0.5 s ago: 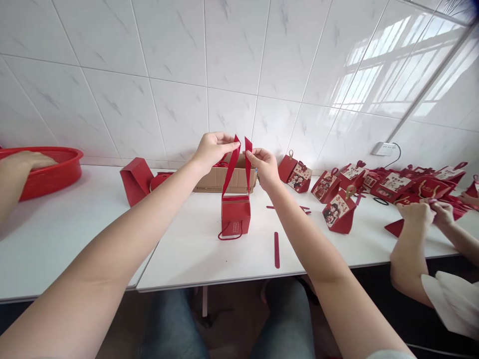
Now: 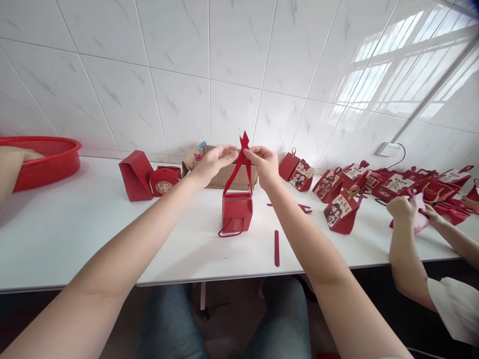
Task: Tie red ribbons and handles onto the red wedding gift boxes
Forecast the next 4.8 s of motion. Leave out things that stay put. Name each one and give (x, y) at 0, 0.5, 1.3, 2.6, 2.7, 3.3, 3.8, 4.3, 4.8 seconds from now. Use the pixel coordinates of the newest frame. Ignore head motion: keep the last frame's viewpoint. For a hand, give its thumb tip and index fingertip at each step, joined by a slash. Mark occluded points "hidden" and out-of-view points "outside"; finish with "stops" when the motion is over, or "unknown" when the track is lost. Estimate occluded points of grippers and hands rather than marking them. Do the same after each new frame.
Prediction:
red gift box with cord handle: (237, 213) (237, 214) (238, 218) (243, 228) stops
red satin ribbon: (243, 160) (245, 161) (243, 167) (252, 174) (252, 175) (253, 177) (252, 178) (246, 175) (243, 207)
left hand: (239, 159)/(239, 154) (232, 205)/(234, 200) (253, 201)/(241, 200) (252, 210)/(250, 216) (252, 210)/(249, 218) (253, 213)/(253, 214) (253, 213)/(252, 215) (251, 209)/(254, 202) (246, 207)/(251, 200)
right hand: (244, 149)/(248, 153) (247, 150)/(250, 153) (244, 147)/(247, 151) (256, 155)/(256, 151) (256, 156)/(255, 152) (259, 156)/(261, 154) (259, 158)/(264, 154) (247, 154)/(250, 149) (254, 211)/(253, 210)

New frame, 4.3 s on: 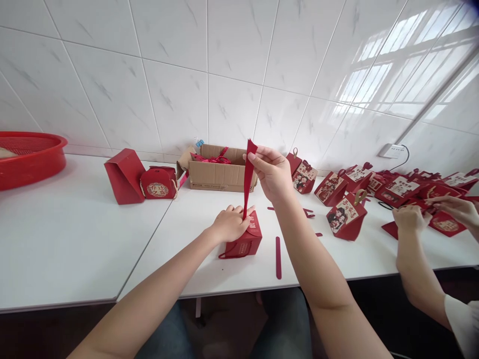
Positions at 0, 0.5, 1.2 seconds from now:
red satin ribbon: (248, 178) (243, 212) (241, 207)
left hand: (251, 215)/(255, 206) (246, 212)/(251, 204) (246, 207)/(251, 194)
right hand: (249, 154)/(252, 149) (255, 218)/(254, 216) (244, 220)/(244, 218)

